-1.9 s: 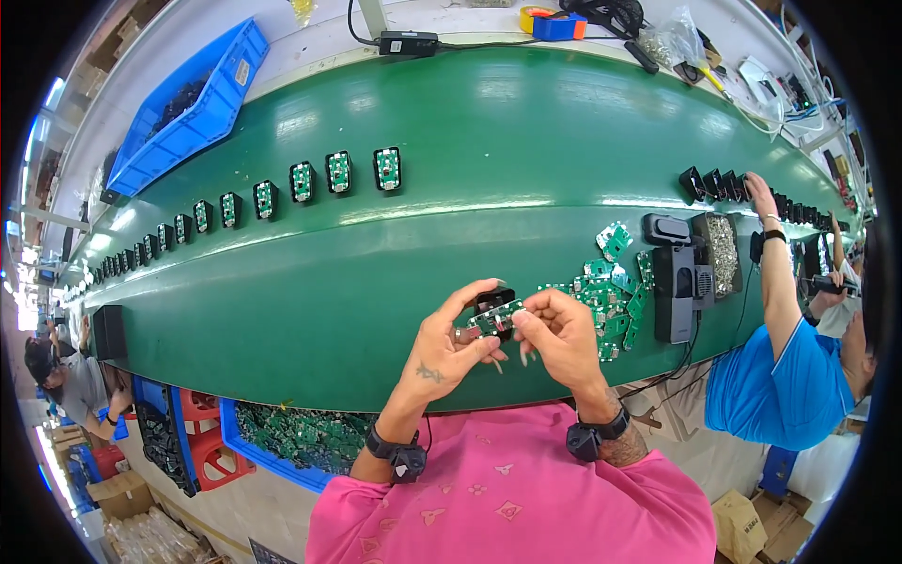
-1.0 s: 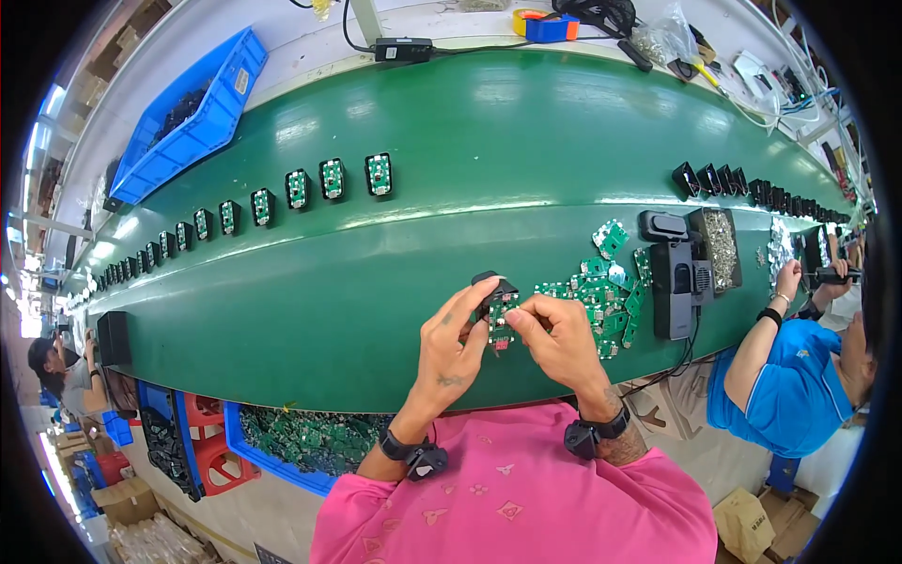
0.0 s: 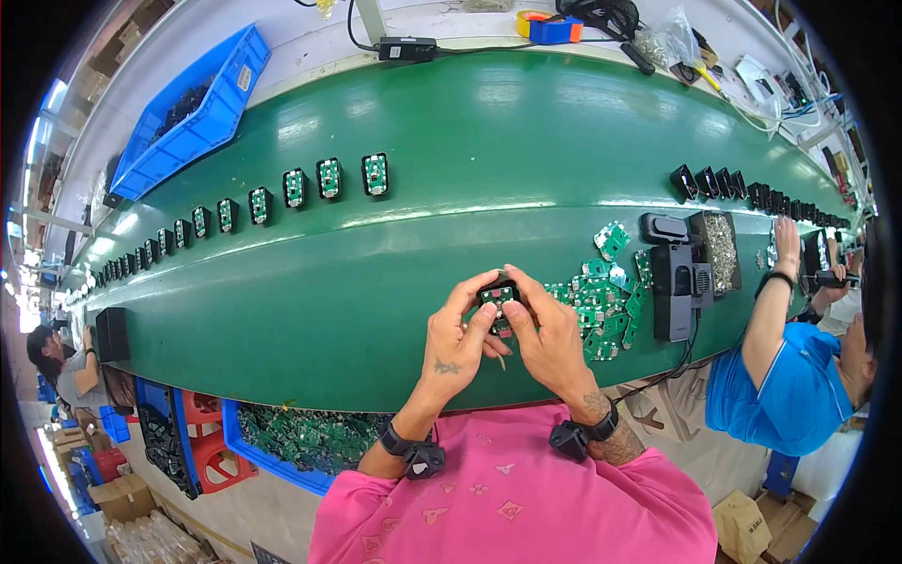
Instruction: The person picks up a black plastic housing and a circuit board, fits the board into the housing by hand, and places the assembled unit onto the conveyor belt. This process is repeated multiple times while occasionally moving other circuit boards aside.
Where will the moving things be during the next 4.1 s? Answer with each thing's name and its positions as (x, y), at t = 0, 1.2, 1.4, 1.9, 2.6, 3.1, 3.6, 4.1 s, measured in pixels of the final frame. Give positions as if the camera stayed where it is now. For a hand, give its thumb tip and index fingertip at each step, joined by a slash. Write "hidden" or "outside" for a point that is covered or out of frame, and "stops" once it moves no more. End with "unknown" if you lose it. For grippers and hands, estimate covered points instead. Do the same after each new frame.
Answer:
black plastic housing: (498, 303) (438, 178) (432, 173) stops
green circuit board: (498, 307) (438, 176) (432, 171) stops
black plastic housing: (684, 182) (684, 182) (684, 182) (684, 184) (484, 280) (484, 287) (503, 290) (523, 290)
green circuit board: hidden hidden hidden hidden (609, 242) (615, 256) (531, 312) (523, 304)
left hand: (490, 306)/(492, 275) (457, 284)/(450, 266) (452, 285)/(452, 278) (473, 286)/(467, 273) (508, 306)/(510, 287) (520, 298)/(520, 294) (523, 318)/(525, 300) (525, 314)/(516, 268)
right hand: (509, 305)/(509, 274) (444, 174)/(443, 160) (463, 155)/(473, 150) (681, 192)/(685, 174) (633, 245)/(623, 221) (632, 265)/(629, 255) (548, 298)/(536, 296) (543, 301)/(540, 288)

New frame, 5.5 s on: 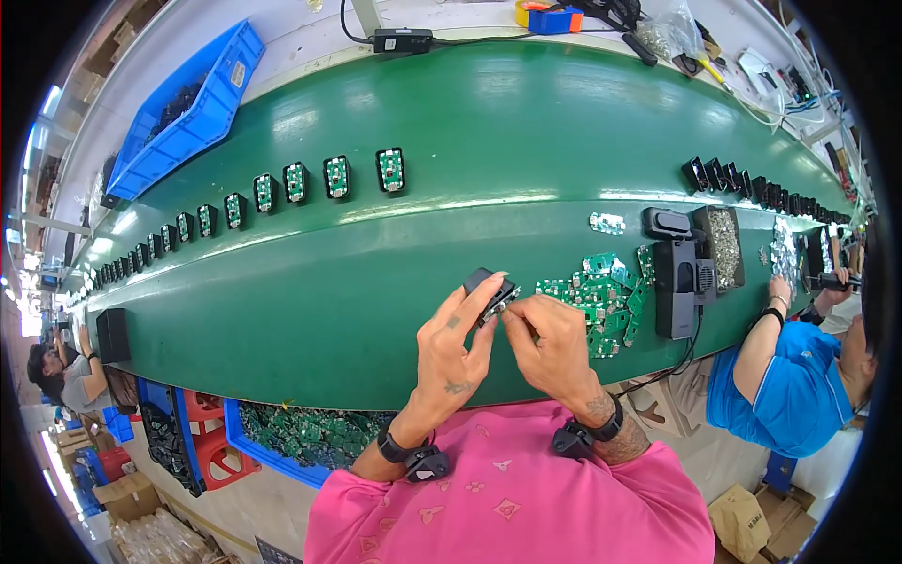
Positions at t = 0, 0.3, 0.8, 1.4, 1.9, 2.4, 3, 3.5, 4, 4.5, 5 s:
black plastic housing: (486, 290) (481, 287) (500, 295) (513, 293) (512, 291) (510, 294) (509, 288) (516, 287) (520, 286) (513, 282) (443, 172)
green circuit board: (498, 305) (492, 294) (522, 310) (512, 317) (513, 301) (511, 297) (510, 289) (516, 287) (520, 289) (514, 287) (443, 171)
left hand: (490, 319)/(497, 275) (488, 310)/(471, 261) (503, 325)/(495, 275) (495, 313)/(503, 263) (506, 309)/(505, 273) (501, 293)/(499, 265) (498, 284)/(501, 259) (504, 283)/(504, 259) (507, 287)/(505, 260) (502, 277)/(498, 253) (473, 273)/(468, 262)
right hand: (508, 315)/(512, 317) (519, 298)/(524, 288) (525, 316)/(532, 319) (519, 321)/(529, 326) (520, 306)/(541, 321) (519, 300)/(514, 257) (516, 291)/(513, 253) (524, 288)/(519, 256) (528, 286)/(522, 254) (519, 278)/(514, 249) (443, 163)/(449, 147)

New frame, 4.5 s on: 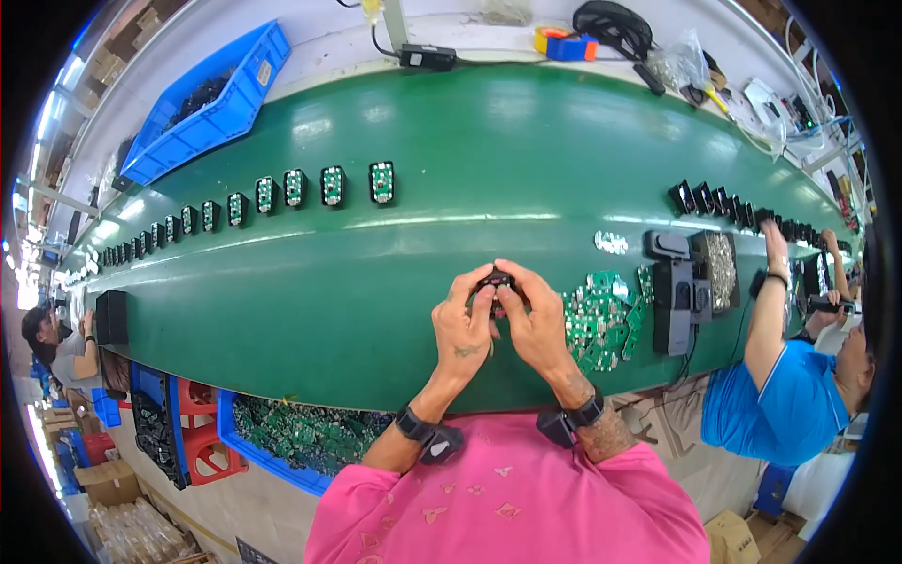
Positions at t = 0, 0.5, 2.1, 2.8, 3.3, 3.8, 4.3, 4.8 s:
black plastic housing: (498, 292) (440, 182) (430, 179) stops
green circuit board: (498, 296) (440, 180) (430, 178) stops
black plastic housing: (682, 197) (682, 197) (652, 190) (532, 284) (532, 284) (536, 281) (546, 276) (554, 286)
green circuit board: (610, 243) (610, 243) (610, 243) (610, 243) (627, 226) (545, 276) (551, 284) (552, 287)
left hand: (488, 286)/(486, 263) (463, 282)/(458, 271) (473, 211)/(459, 193) (543, 296)/(547, 283) (537, 276)/(541, 277) (535, 278)/(544, 273) (552, 299)/(550, 248) (562, 295)/(565, 259)
right hand: (504, 289)/(502, 259) (441, 173)/(448, 157) (654, 208)/(666, 184) (549, 304)/(555, 297) (627, 231)/(630, 217) (569, 275)/(560, 262) (566, 289)/(568, 277) (556, 293)/(554, 283)

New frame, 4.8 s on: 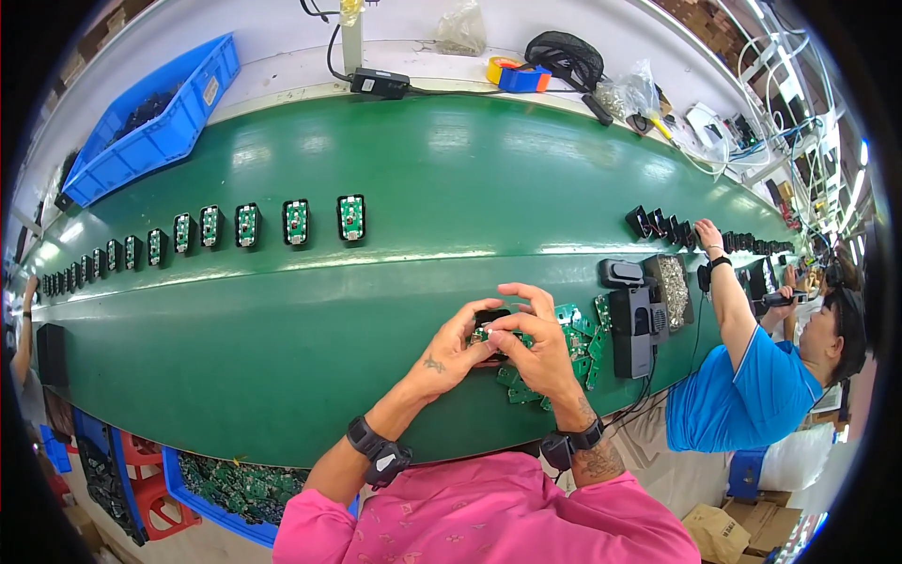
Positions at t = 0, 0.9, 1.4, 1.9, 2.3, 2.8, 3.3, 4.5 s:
black plastic housing: (490, 331) (491, 314) (491, 308) (493, 309) (486, 305) (477, 316) (490, 307) (490, 316)
green circuit board: (489, 334) (492, 328) (493, 327) (500, 324) (501, 322) (509, 327) (498, 323) (494, 322)
left hand: (500, 341)/(500, 302) (493, 333)/(493, 292) (495, 331)/(494, 292) (491, 332)/(501, 296) (493, 335)/(486, 287) (484, 338)/(485, 294) (475, 321)/(488, 281) (484, 307)/(488, 289)
right hand: (494, 339)/(490, 328) (511, 338)/(513, 338) (509, 339)/(513, 338) (505, 337)/(510, 338) (503, 325)/(505, 323) (507, 324)/(504, 336) (503, 323)/(508, 334) (500, 316)/(500, 280)

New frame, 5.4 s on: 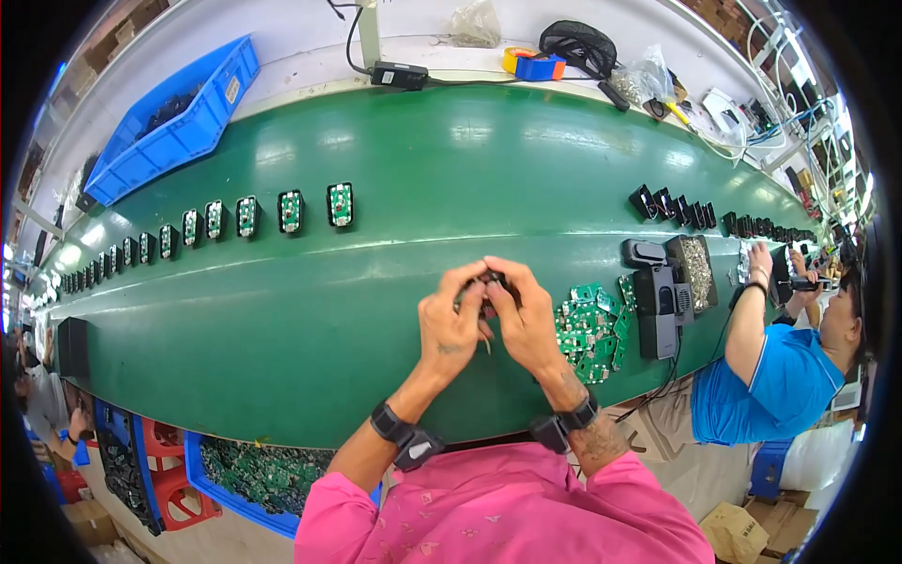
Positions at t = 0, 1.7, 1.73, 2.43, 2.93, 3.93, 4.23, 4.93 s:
black plastic housing: (490, 288) (423, 249) (424, 248) (424, 245) (428, 250) (445, 252) (458, 246) (445, 201)
green circuit board: (490, 293) (422, 250) (422, 250) (423, 245) (430, 254) (444, 251) (458, 246) (445, 201)
left hand: (477, 284)/(480, 263) (393, 251)/(408, 225) (395, 251)/(405, 225) (411, 240)/(409, 218) (418, 239)/(420, 219) (397, 239)/(440, 213) (443, 232)/(443, 211) (442, 251)/(402, 229)
right hand: (492, 285)/(489, 258) (439, 250)/(439, 219) (439, 248)/(437, 219) (434, 235)/(422, 209) (436, 245)/(425, 212) (446, 264)/(437, 225) (468, 238)/(458, 217) (454, 195)/(452, 180)

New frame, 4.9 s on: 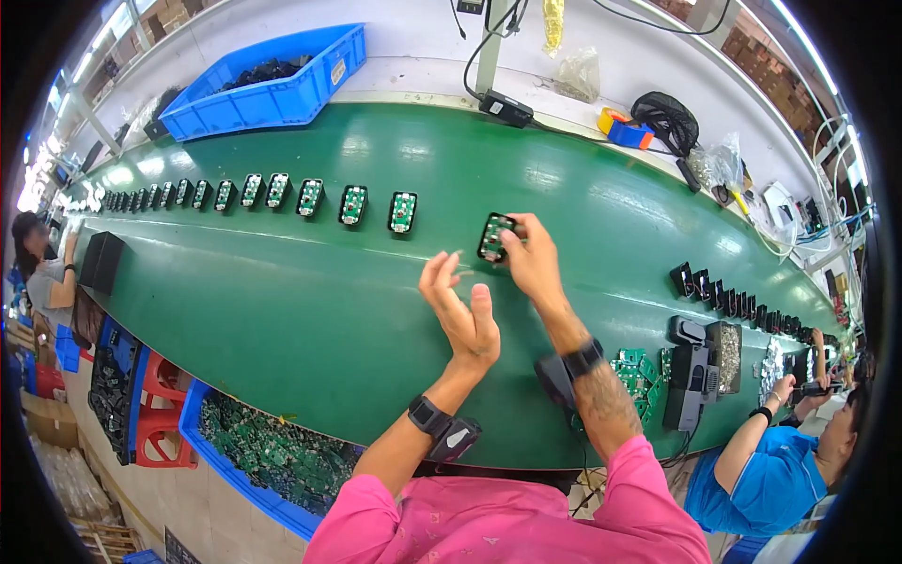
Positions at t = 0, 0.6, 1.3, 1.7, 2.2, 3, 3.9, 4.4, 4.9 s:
black plastic housing: (496, 238) (448, 220) stops
green circuit board: (496, 238) (449, 219) stops
black plastic housing: (682, 281) (682, 281) (587, 348) (573, 337) (580, 349) (606, 359) (600, 350) (607, 346) (612, 348)
left hand: (484, 286)/(450, 254) (468, 289)/(472, 287) (569, 356)/(571, 306) (563, 353)/(571, 343) (574, 368)/(569, 362) (581, 392)/(592, 342) (576, 358)/(580, 334) (583, 359)/(587, 334) (588, 364)/(592, 336)
right hand: (505, 235)/(506, 219) (487, 213)/(503, 195) (552, 353)/(568, 305) (575, 418)/(576, 394) (609, 384)/(607, 364) (596, 383)/(594, 387) (587, 379)/(591, 374) (590, 380)/(590, 383) (594, 379)/(595, 386)

